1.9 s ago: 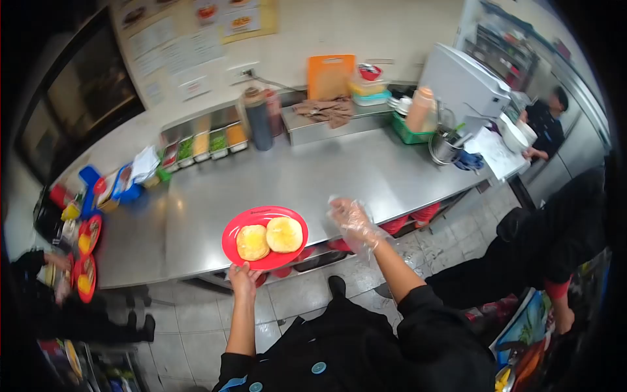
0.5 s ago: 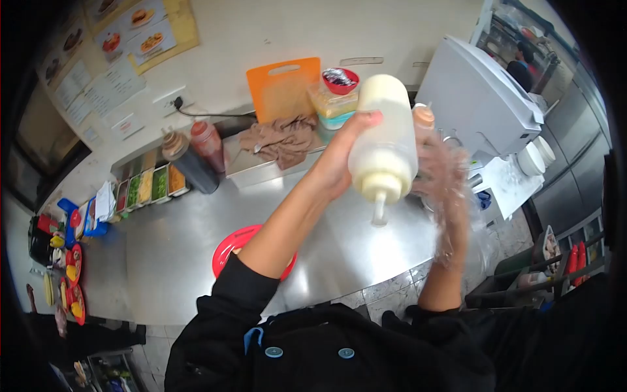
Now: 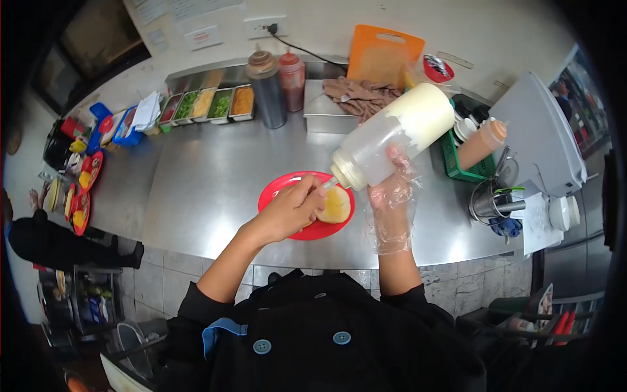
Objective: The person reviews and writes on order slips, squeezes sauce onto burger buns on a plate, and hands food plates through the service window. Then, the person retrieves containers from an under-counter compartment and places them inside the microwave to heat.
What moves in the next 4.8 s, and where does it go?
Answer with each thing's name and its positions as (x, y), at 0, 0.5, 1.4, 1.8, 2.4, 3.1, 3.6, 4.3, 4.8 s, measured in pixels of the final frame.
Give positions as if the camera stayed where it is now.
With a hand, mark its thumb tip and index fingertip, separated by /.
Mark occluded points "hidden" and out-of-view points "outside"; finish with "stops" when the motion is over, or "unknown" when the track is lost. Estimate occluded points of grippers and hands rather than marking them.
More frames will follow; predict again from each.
mayonnaise squeeze bottle: (394, 135) (380, 135) (393, 123) (324, 134) (291, 163) (323, 157) (347, 159) (393, 183) (477, 145)
left hand: (328, 191)/(321, 198) (295, 222)/(283, 197) (271, 220)/(250, 196) (248, 184)/(235, 166) (214, 198)/(223, 202) (230, 198)/(227, 195) (255, 199)/(253, 192) (378, 243)/(387, 181) (431, 215)/(432, 169)
right hand: (391, 148)/(389, 132) (360, 150)/(376, 130) (293, 173)/(305, 133) (264, 183)/(278, 145) (268, 177)/(285, 150) (299, 165)/(317, 142) (333, 162)/(349, 148) (418, 181)/(402, 173) (492, 145)/(484, 132)

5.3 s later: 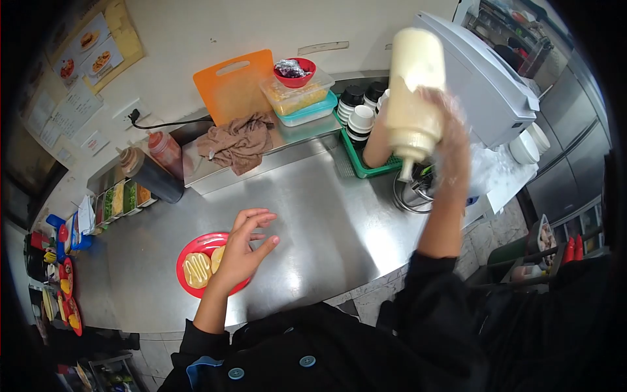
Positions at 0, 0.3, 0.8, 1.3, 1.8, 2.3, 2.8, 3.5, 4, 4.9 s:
red oval plate with burger buns: (213, 265) (213, 265) (216, 265) (151, 327) outside (111, 313) (110, 300) (104, 293) stops
mayonnaise squeeze bottle: (416, 95) (426, 93) (400, 146) hidden hidden hidden hidden hidden hidden hidden
left hand: (277, 242)/(275, 218) (244, 245)/(240, 228) (190, 290)/(189, 288) (153, 361)/(152, 358) outside (114, 337)/(112, 333) (121, 342)/(121, 341) (98, 317)/(103, 319) (123, 355)/(125, 355) (141, 366)/(145, 366)
right hand: (426, 101)/(431, 79) (429, 88)/(419, 65) (426, 102)/(412, 92) (196, 264)/(188, 257) (153, 369)/(151, 366) (149, 323)/(151, 316) (149, 180)/(154, 179) (82, 208)/(81, 201) (35, 257)/(35, 256) (65, 268)/(64, 266)

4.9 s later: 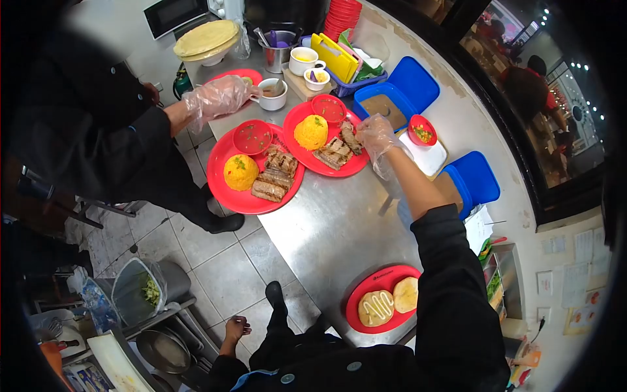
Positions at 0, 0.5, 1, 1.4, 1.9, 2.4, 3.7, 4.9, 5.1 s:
red round plate with yellow rice, pork and soup bowl: (256, 168) (256, 168) (256, 168) (256, 168) (256, 168) (256, 168) (248, 168) (342, 244) (414, 258)
left hand: (245, 319)/(244, 319) (244, 327)/(244, 327) (245, 326)/(245, 326) (244, 325)/(244, 325) (261, 314)/(260, 312) (265, 309)/(261, 307) (215, 183)/(216, 171) (289, 259)/(283, 231) (383, 271)/(374, 243)
right hand: (357, 135)/(360, 132) (348, 135)/(350, 137) (289, 157)/(287, 156) (273, 182)/(276, 178) (512, 316)/(514, 315) (505, 320)/(506, 320) (264, 170)/(270, 167) (508, 310)/(509, 305) (496, 321)/(496, 317)

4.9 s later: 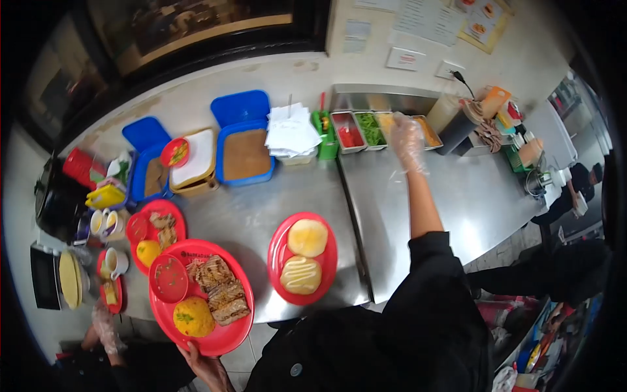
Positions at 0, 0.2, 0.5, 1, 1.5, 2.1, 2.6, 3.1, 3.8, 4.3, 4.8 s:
red round plate with yellow rice, pork and soup bowl: (201, 297) (230, 249) (283, 187) (314, 161) (308, 158) (269, 157) (196, 129) (239, 31) (249, 28) stops
black-framed sliding window pane: (201, 29) (201, 29) (201, 29) (201, 29) (201, 29) outside (171, 15) (123, 59) stops
left hand: (187, 342)/(177, 330) (203, 299)/(193, 284) (244, 223)/(233, 208) (273, 183)/(265, 168) (264, 179)/(257, 164) (214, 183)/(208, 168) (130, 157)/(132, 145) (192, 43)/(194, 39) (226, 31)/(225, 28) (225, 23)/(224, 25) (308, 68)/(300, 56)
right hand: (394, 127)/(392, 121) (417, 134)/(413, 132) (412, 139)/(410, 136) (408, 107)/(407, 105) (358, 146)/(353, 140) (294, 34)/(304, 16) (253, 22)/(254, 14) (374, 77)/(367, 71) (442, 143)/(443, 143) (417, 139)/(415, 137) (415, 140)/(414, 137)

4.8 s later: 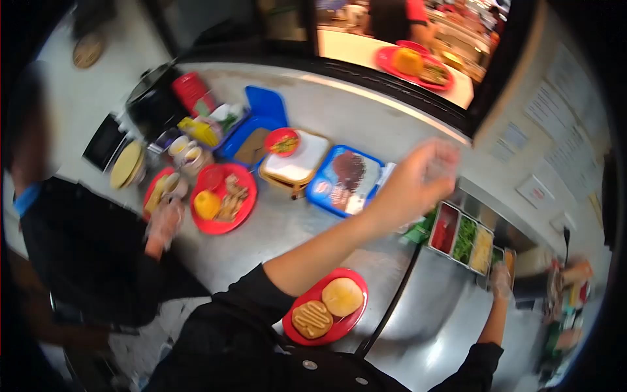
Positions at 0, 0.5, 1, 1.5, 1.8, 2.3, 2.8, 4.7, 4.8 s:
red round plate with yellow rice, pork and soup bowl: (223, 198) (223, 198) (224, 199) (219, 199) (218, 201) (231, 231) (322, 275) (345, 41) (348, 38)
left hand: (446, 179)/(446, 157) (199, 228)/(194, 224) (205, 218)/(201, 216) (201, 219)/(197, 216) (200, 222)/(196, 217) (203, 251)/(199, 242) (246, 279)/(245, 259) (339, 32)/(336, 37) (356, 20)/(351, 20)
right hand: (493, 271)/(495, 267) (462, 221)/(461, 209) (230, 190)/(227, 180) (227, 205)/(226, 199) (220, 199)/(220, 196) (241, 229)/(239, 224) (437, 326)/(440, 320) outside outside

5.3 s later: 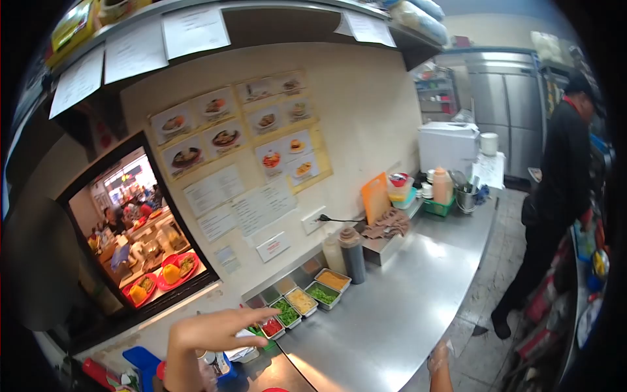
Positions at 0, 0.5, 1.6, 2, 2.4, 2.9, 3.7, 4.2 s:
white handwritten order slip: (370, 29) (370, 29) (396, 37) (291, 296) (222, 372) (223, 382) (320, 373) (321, 372)
red pen: (243, 310) (243, 310) (243, 310) (243, 310) (244, 311) (255, 298) (354, 355) (357, 347)
left hand: (265, 340)/(275, 308) (363, 376)/(366, 363) (370, 352)/(365, 347) (296, 325)/(272, 320) (207, 374)/(201, 371) (201, 374)/(199, 374) (328, 385)/(309, 374) (328, 386)/(308, 374)
right hand: (441, 337)/(434, 335) (430, 301)/(430, 300) (415, 53)/(404, 49) (331, 289)/(322, 290) (239, 323)/(240, 324) (238, 307)/(241, 308) (329, 364)/(331, 366) (334, 357)/(337, 359)

